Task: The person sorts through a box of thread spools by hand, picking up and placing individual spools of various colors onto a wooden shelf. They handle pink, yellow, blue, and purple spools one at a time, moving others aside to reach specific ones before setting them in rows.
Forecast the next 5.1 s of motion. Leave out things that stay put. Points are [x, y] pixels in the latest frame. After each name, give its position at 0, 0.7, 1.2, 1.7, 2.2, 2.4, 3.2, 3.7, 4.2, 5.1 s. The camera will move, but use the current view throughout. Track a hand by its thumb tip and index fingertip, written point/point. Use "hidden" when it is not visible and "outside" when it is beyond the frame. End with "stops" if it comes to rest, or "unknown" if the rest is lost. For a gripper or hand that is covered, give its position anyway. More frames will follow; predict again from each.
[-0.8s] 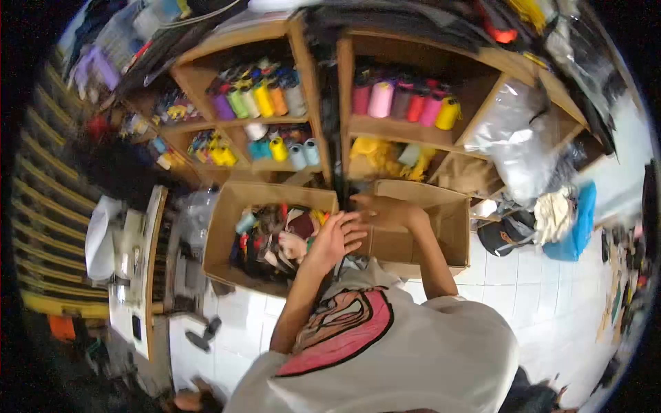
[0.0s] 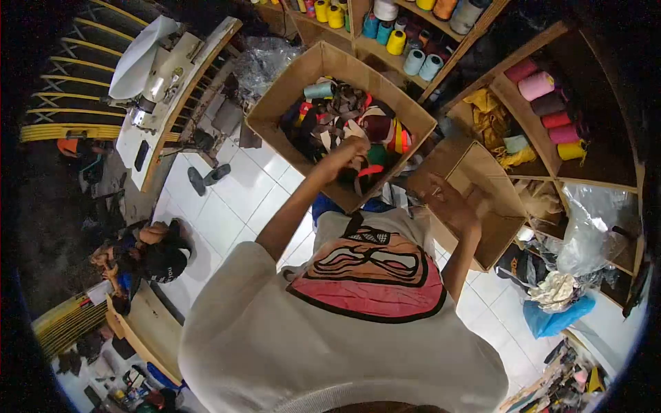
light blue thread spool: [318, 91] [318, 91] [325, 94] [320, 100] [296, 104] [303, 101] [420, 158] [505, 87] [522, 79] [518, 79]
left hand: [365, 142]/[368, 146] [326, 115]/[313, 96] [317, 93]/[311, 83] [321, 112]/[308, 106] [301, 108]/[281, 101] [307, 110]/[292, 98] [424, 170]/[424, 141] [396, 174]/[393, 160] [379, 179]/[376, 167] [266, 128]/[266, 114]
right hand: [423, 195]/[431, 177] [426, 214]/[431, 192] [405, 210]/[418, 199] [402, 199]/[410, 182] [402, 194]/[402, 182] [394, 188]/[390, 168] [420, 174]/[435, 145] [497, 98]/[519, 95] [511, 82]/[534, 93] [359, 176]/[373, 167]

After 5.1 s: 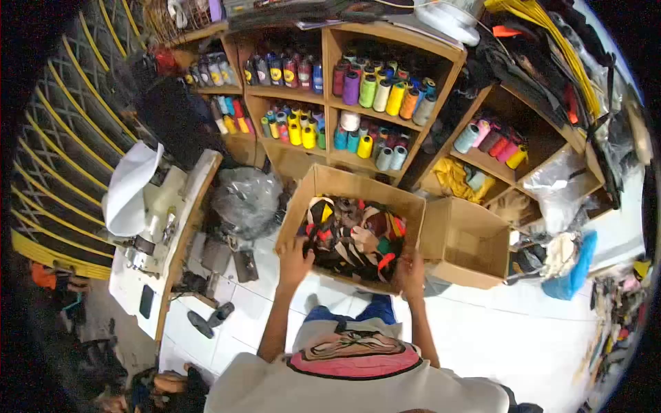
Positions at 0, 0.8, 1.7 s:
left hand: [310, 251]/[305, 239] [284, 243]/[289, 235] [319, 259]/[321, 243]
right hand: [401, 261]/[408, 250] [356, 287]/[362, 281] [343, 272]/[351, 254]

